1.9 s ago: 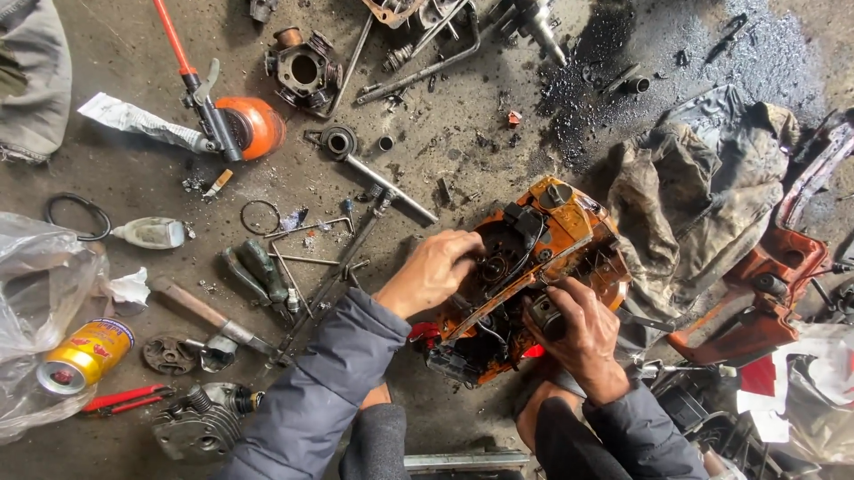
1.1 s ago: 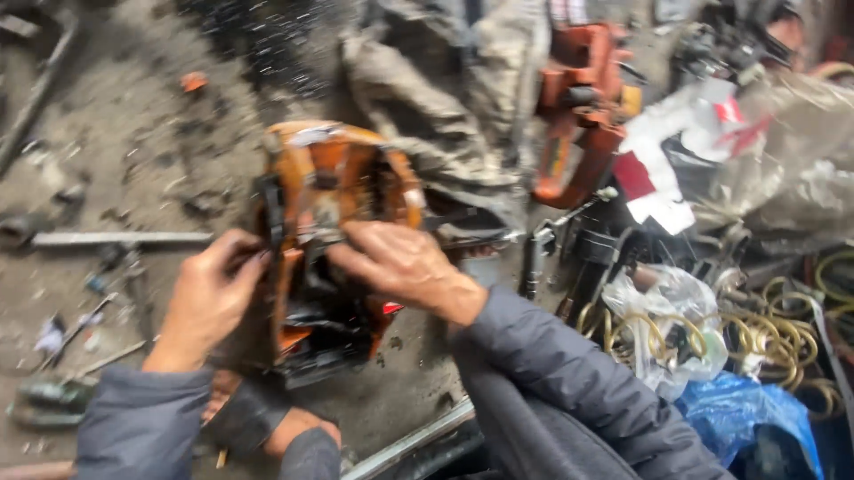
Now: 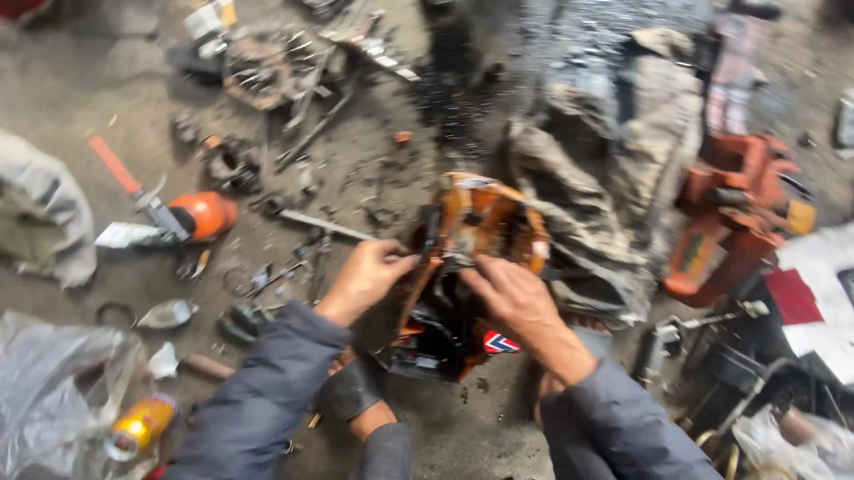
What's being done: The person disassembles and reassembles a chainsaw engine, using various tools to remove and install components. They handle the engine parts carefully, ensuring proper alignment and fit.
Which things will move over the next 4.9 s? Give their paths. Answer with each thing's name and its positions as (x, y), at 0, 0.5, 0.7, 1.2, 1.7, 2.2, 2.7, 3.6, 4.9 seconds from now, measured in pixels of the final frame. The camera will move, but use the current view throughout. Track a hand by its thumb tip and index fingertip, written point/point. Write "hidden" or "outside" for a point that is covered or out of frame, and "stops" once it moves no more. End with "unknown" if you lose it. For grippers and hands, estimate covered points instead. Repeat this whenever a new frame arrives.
orange chainsaw crankcase with piston: (467, 277) (452, 268) (451, 265) (458, 260) (484, 242) (444, 280) (449, 270) (453, 269) (459, 271)
T-handle socket wrench: (318, 277) (318, 277) (318, 277) (318, 277) (318, 277) (316, 283) (332, 308) (300, 311) (349, 323)
left hand: (416, 259)/(415, 258) (408, 278)/(404, 249) (410, 270)/(414, 256) (332, 347)/(320, 322) outside/(302, 479) (314, 310)/(304, 296) (312, 345)/(311, 315) (307, 354)/(316, 329) (338, 361)/(329, 333)
right hand: (474, 300)/(464, 274) (466, 301)/(468, 267) (459, 297)/(467, 266) (469, 284)/(480, 261) (527, 269)/(504, 240) (457, 288)/(458, 256) (462, 287)/(471, 261) (463, 288)/(470, 265) (470, 293)/(474, 274)

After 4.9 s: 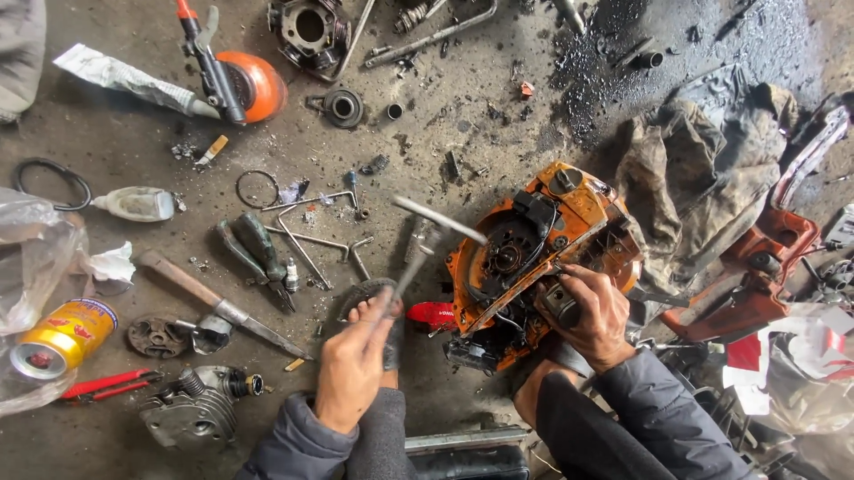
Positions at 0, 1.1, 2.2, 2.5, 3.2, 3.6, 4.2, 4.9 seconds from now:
orange chainsaw crankcase with piston: (540, 267) (543, 270) (548, 273) (553, 282) (539, 277) (555, 281) (558, 285) (516, 263)
T-handle socket wrench: (399, 287) (406, 297) (397, 297) (326, 253) (352, 233) stops
left hand: (385, 330)/(377, 294) (389, 337)/(384, 299) (386, 336)/(384, 300) (323, 278)/(315, 258) (460, 253)/(458, 246) (481, 261)/(476, 256) (489, 264)/(479, 261) (495, 287)/(472, 253)
right hand: (540, 291)/(568, 278) (540, 299)/(568, 282) (545, 302)/(572, 283) (540, 321)/(570, 285) (562, 332)/(588, 306) (554, 335)/(576, 306) (553, 335)/(570, 306) (623, 332)/(621, 312)

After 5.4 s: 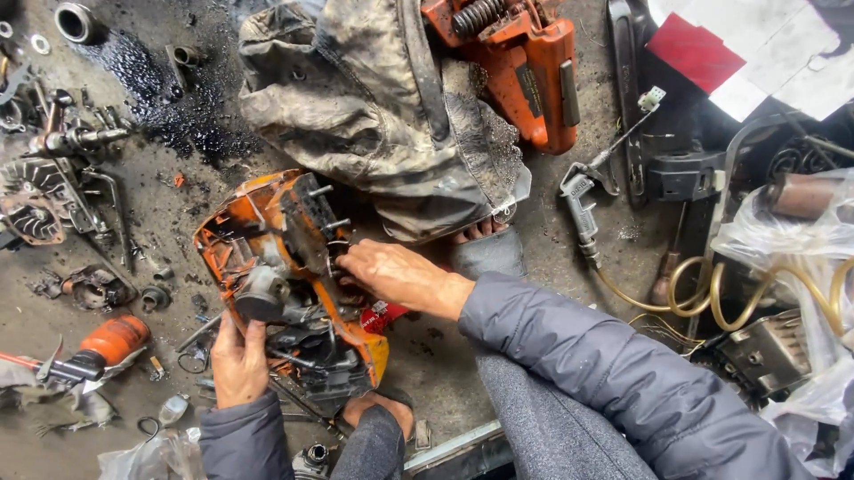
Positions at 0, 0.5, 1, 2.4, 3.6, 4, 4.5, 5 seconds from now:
orange chainsaw crankcase with piston: (287, 280) (274, 288) (266, 299) (268, 299) (301, 277) (318, 267) (326, 276) (307, 282)
left hand: (259, 316)/(253, 292) (237, 317)/(237, 306) (235, 311)/(240, 302) (239, 314)/(240, 306) (311, 298)/(308, 284) (360, 321)/(339, 300) (367, 324)/(340, 289) (351, 320)/(328, 285)
right hand: (359, 274)/(343, 265) (319, 302)/(340, 301) (307, 307)/(329, 303) (304, 304)/(328, 302) (375, 266)/(387, 265) (393, 265)/(404, 262) (402, 270)/(411, 260) (357, 277)/(358, 207)

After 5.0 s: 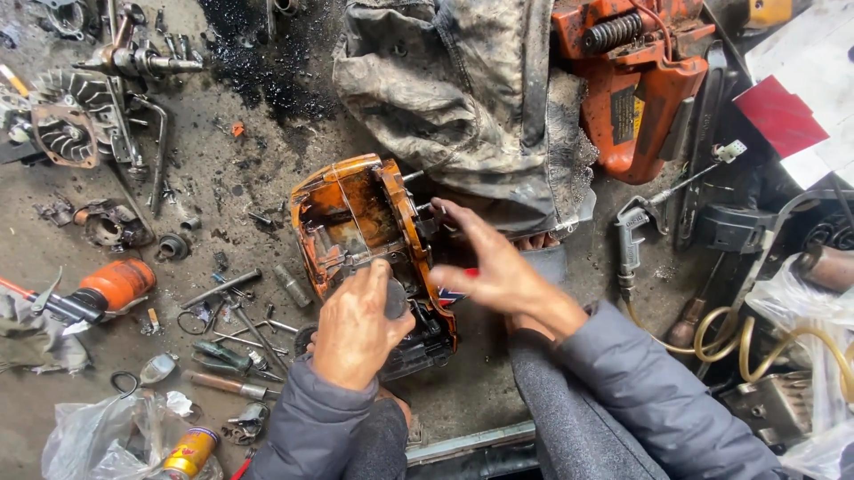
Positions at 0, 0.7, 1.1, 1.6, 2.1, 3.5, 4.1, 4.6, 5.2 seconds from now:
left hand: (405, 310)/(389, 271) (417, 325)/(398, 280) (413, 316)/(397, 277) (424, 310)/(400, 290) (424, 305)/(395, 279) (300, 319)/(300, 304) (352, 287)/(346, 281) (364, 310)/(298, 253) (372, 286)/(292, 244)
right hand: (430, 269)/(439, 200) (394, 221)/(405, 169) (397, 223)/(408, 173) (396, 222)/(406, 175) (395, 224)/(407, 177) (430, 245)/(454, 184) (447, 268)/(440, 268) (452, 271)/(437, 263) (447, 263)/(429, 260)

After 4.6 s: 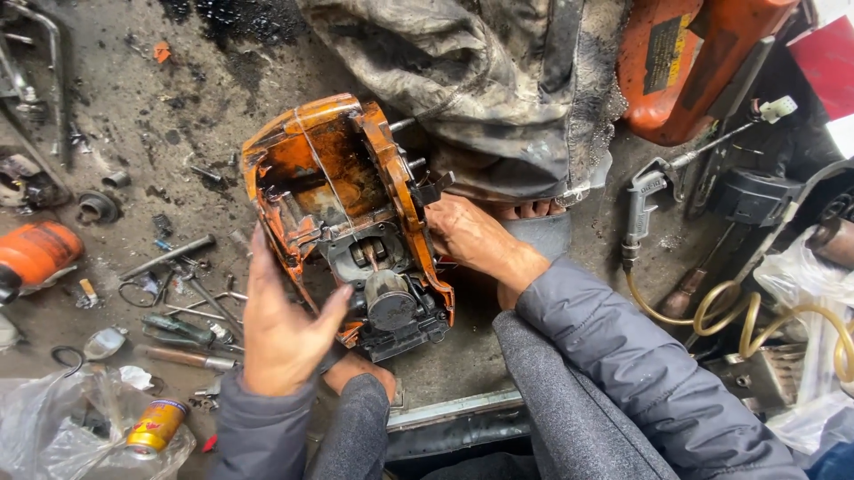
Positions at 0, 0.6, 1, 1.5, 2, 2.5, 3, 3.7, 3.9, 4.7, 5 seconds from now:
orange chainsaw crankcase with piston: (350, 227) (351, 228) (351, 231) (357, 232) (359, 236) (356, 235) (358, 239) (351, 232) (352, 232) (364, 247) (343, 260)
left hand: (340, 293)/(253, 228) (349, 264)/(241, 221) (355, 266)/(246, 216) (348, 241)/(347, 152) (347, 258)/(350, 158) (345, 246)/(351, 153) (332, 240)/(348, 160) (403, 300)/(373, 255) (404, 304)/(377, 259) (406, 297)/(371, 266) (380, 299)/(346, 263)
right hand: (441, 239)/(423, 230) (436, 232)/(415, 228) (432, 228)/(403, 216) (421, 237)/(416, 219) (424, 237)/(414, 229) (426, 234)/(419, 207) (424, 230)/(416, 220) (422, 223)/(420, 226) (421, 226)/(415, 226) (391, 268)/(405, 155) (343, 223)/(314, 132)

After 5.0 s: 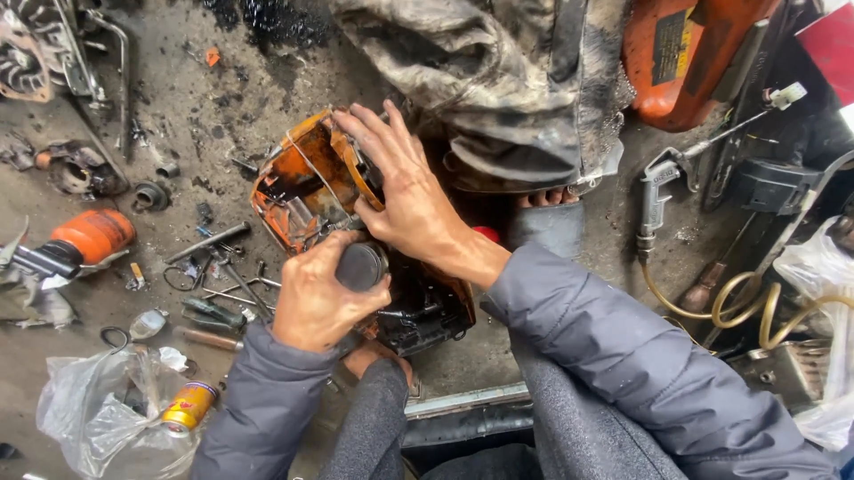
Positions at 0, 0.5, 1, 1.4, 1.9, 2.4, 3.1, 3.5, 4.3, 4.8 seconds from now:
left hand: (394, 273)/(363, 239) (399, 283)/(369, 249) (380, 274)/(364, 234) (367, 247)/(363, 232) (382, 269)/(368, 245) (393, 268)/(362, 242) (371, 245)/(367, 235) (395, 260)/(378, 249) (394, 263)/(372, 241) (366, 235)/(364, 219)

